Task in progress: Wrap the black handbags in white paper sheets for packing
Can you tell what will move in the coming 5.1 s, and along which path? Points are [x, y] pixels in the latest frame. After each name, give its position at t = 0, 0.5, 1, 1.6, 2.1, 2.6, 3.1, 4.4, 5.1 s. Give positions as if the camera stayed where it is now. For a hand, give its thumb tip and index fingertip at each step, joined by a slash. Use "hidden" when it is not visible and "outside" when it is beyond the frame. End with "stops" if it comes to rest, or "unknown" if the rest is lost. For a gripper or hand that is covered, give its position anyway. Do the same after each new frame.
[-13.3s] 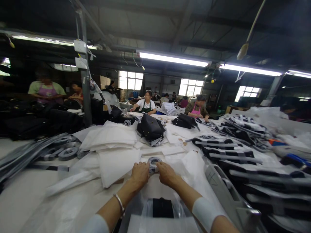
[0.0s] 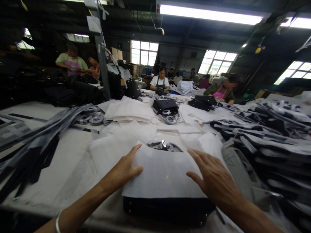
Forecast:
black handbag with gold clasp: [168, 202] [168, 202] [168, 202] [168, 202] [168, 202] [168, 202] [168, 202] [161, 204] [172, 203]
white paper sheet: [164, 173] [156, 174] [159, 169] [166, 172] [162, 174] [160, 171] [164, 182] [163, 196] [168, 205]
left hand: [140, 167]/[140, 146] [142, 168]/[144, 149] [162, 191]/[165, 183] [159, 200]/[168, 195] [162, 199]/[162, 201] [163, 184]/[162, 186] [163, 179]/[162, 166] [147, 164]/[151, 164] [163, 181]/[168, 183]
right hand: [190, 173]/[186, 154] [166, 201]/[161, 178] [165, 198]/[161, 178] [171, 198]/[165, 188] [169, 197]/[164, 198] [163, 194]/[168, 191] [163, 178]/[163, 166] [175, 164]/[170, 169] [165, 180]/[169, 179]

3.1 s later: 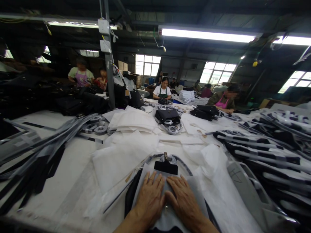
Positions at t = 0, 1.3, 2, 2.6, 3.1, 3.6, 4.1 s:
black handbag with gold clasp: [166, 201] [167, 213] [169, 216] [169, 219] [167, 218] [166, 217] [167, 215]
white paper sheet: [166, 197] [167, 211] [169, 212] stops
left hand: [166, 194]/[165, 180] [149, 177]/[153, 177] [166, 197]/[171, 200] [166, 208]/[166, 205] [171, 223]/[166, 204] [168, 222]/[164, 208] [169, 218]/[170, 215]
right hand: [166, 193]/[165, 180] [178, 178]/[173, 183] [168, 196]/[172, 195] [167, 200]/[171, 200] [166, 214]/[165, 215] [169, 212]/[167, 213] outside

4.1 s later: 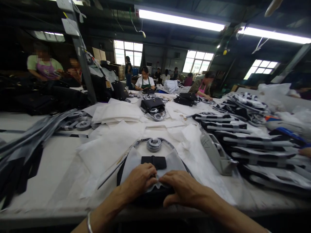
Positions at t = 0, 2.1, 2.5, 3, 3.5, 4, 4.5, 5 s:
black handbag with gold clasp: [153, 179] [153, 170] [153, 170] [153, 170] [152, 174] [153, 169] stops
white foam tube: hidden hidden hidden hidden [185, 229] [160, 190] hidden hidden
right hand: [163, 211]/[163, 190] outside unknown

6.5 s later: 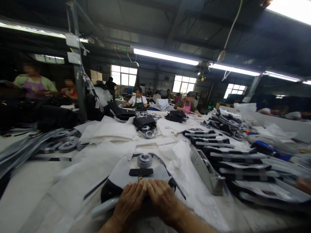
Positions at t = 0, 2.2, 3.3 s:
white paper sheet: [140, 178] [132, 189] [141, 188]
white foam tube: [112, 205] [113, 213] [113, 216]
small white foam pad: hidden [131, 177] [140, 191]
left hand: [138, 192]/[146, 182] [141, 200]/[146, 195] [140, 206]/[147, 195]
right hand: [148, 189]/[144, 183] [151, 176]/[140, 171] [150, 205]/[142, 192]

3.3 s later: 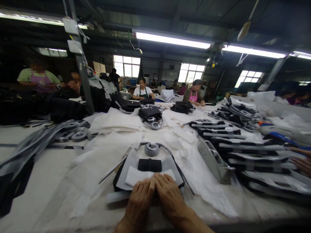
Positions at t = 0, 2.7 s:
black handbag with gold clasp: [149, 176] [142, 157]
white paper sheet: [149, 173] [140, 143]
white foam tube: [125, 196] [139, 160]
left hand: [149, 190]/[155, 181] [130, 165]/[130, 155]
right hand: [158, 189]/[151, 178] [168, 170]/[166, 157]

